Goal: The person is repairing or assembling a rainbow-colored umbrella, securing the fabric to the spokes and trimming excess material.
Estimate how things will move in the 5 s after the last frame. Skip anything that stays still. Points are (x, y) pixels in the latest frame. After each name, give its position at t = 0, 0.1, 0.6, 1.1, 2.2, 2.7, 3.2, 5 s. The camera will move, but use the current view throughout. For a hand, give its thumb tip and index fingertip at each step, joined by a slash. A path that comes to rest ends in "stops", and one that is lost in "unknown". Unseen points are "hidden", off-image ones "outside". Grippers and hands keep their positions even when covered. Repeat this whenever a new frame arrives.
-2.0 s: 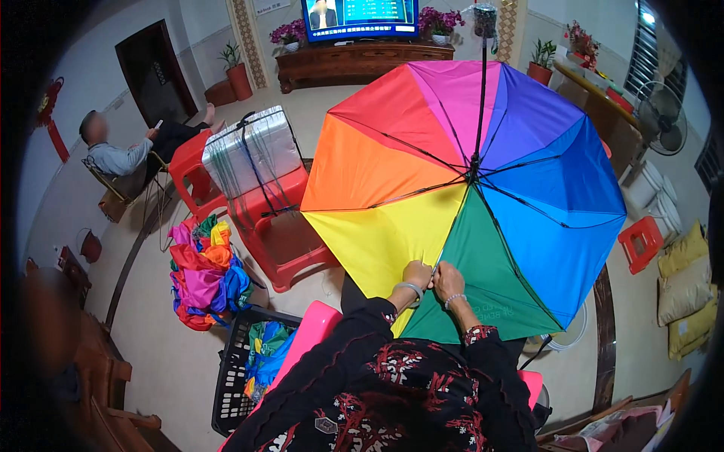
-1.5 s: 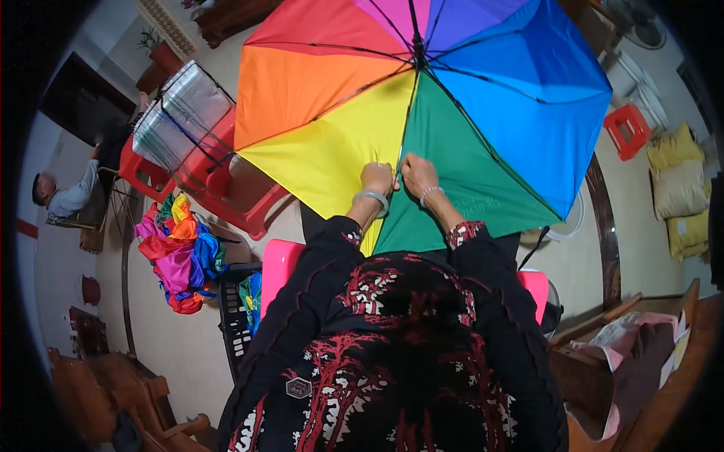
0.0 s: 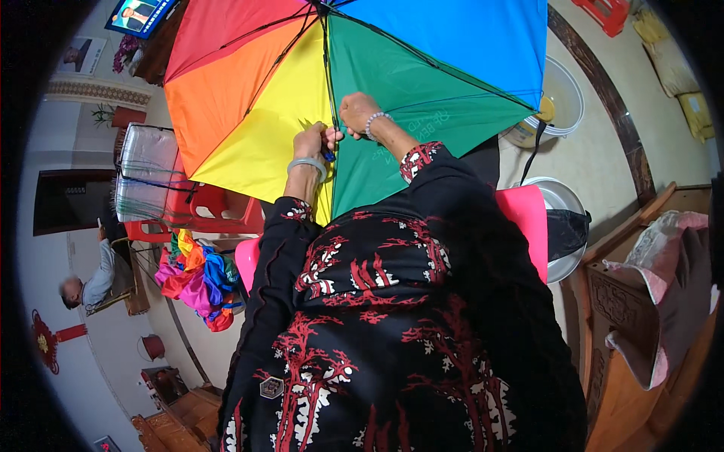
rainbow umbrella: (328, 34) (329, 34) (328, 35) (328, 35) (327, 18) (325, 15) (333, 16) (341, 8)
blue-handled thread snips: (317, 139) (317, 139) (314, 140) (316, 139) (331, 122) hidden hidden (342, 100)
needle with blue thread: (340, 122) (340, 123) (337, 121) (337, 121) (357, 121) (365, 111) (372, 101) (422, 97)
left hand: (321, 125)/(329, 128) (320, 124)/(329, 127) (319, 125)/(326, 129) (323, 123)/(329, 128) (346, 121)/(353, 134) (345, 113)/(358, 122) (365, 124)/(365, 127) (360, 108)/(347, 111)
right hand: (344, 113)/(343, 124) (345, 114)/(343, 121) (343, 115)/(343, 124) (343, 116)/(344, 124) (356, 118)/(362, 118) (366, 110)/(368, 108) (369, 98)/(376, 98) (446, 96)/(451, 87)

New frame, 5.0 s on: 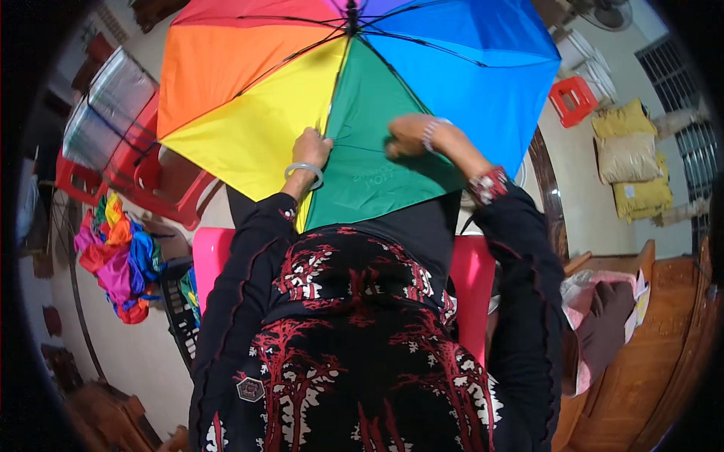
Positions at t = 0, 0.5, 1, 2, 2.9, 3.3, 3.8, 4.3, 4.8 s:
rainbow umbrella: (351, 45) (333, 53) stops
blue-handled thread snips: (316, 128) (310, 135) (311, 136) (310, 136) (310, 136) (310, 135) (303, 139) (305, 137) (309, 134)
needle with blue thread: (386, 145) (357, 269) (329, 127) (347, 117) (518, 79) (633, 107) (659, 138) (661, 138) (635, 60)
left hand: (329, 140)/(316, 139) (320, 148)/(308, 148) (320, 148)/(309, 148) (322, 149)/(310, 148) (321, 149)/(310, 148) (321, 149)/(309, 147) (318, 145)/(315, 157) (320, 145)/(313, 154) (318, 145)/(310, 149)
right hand: (407, 149)/(412, 142) (382, 269)/(381, 259) (342, 138)/(344, 134) (345, 111)/(347, 114) (537, 56)/(530, 58) (649, 110)/(646, 115) (678, 152)/(670, 149) (679, 152)/(672, 147) (653, 70)/(647, 63)

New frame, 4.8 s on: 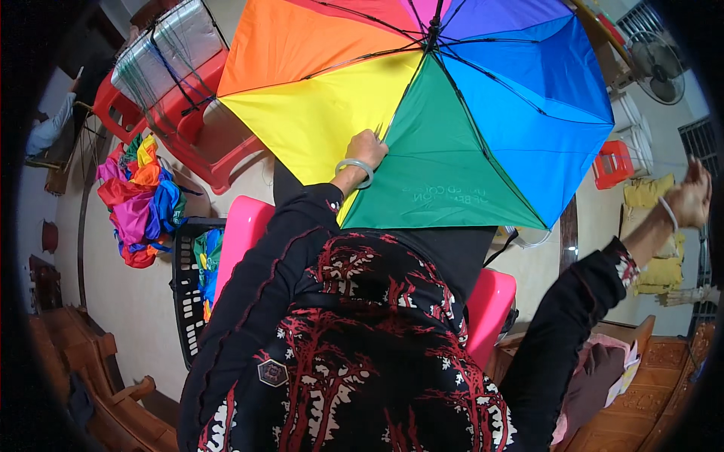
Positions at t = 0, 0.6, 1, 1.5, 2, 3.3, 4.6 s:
blue-handled thread snips: (377, 131) (374, 133) (367, 133) (361, 131) (360, 131) (357, 143) (359, 135)
needle with blue thread: (691, 164) (431, 112) (407, 124) (391, 132) (383, 138) (378, 141) (383, 150)
left hand: (382, 145)/(373, 146) (382, 146)/(374, 149) (375, 138)/(373, 149) (371, 136)/(371, 146) stops
right hand: (703, 179)/(700, 170) (439, 105)/(436, 105) (413, 127)/(410, 129) (396, 135)/(395, 137) (386, 147)/(390, 141) (381, 141)/(382, 142) (388, 158)/(388, 158)

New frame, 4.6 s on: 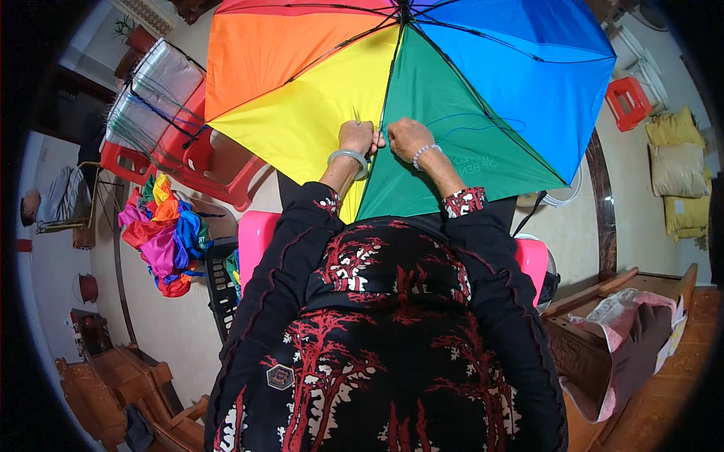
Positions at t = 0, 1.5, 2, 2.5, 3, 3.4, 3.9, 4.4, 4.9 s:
blue-handled thread snips: (359, 123) (351, 137) (349, 137) (354, 138) (362, 136) stops
left hand: (371, 126)/(378, 134) (361, 122)/(364, 128) (361, 121)/(364, 128) (368, 122)/(370, 130) (377, 122)/(379, 132) stops
right hand: (393, 139)/(394, 140) (390, 138)/(388, 137) (385, 137)/(385, 133) (386, 137)/(386, 138) (395, 144)/(394, 144) (385, 153)/(388, 154) (394, 124)/(397, 133) (392, 119)/(395, 122) (392, 124)/(395, 125)

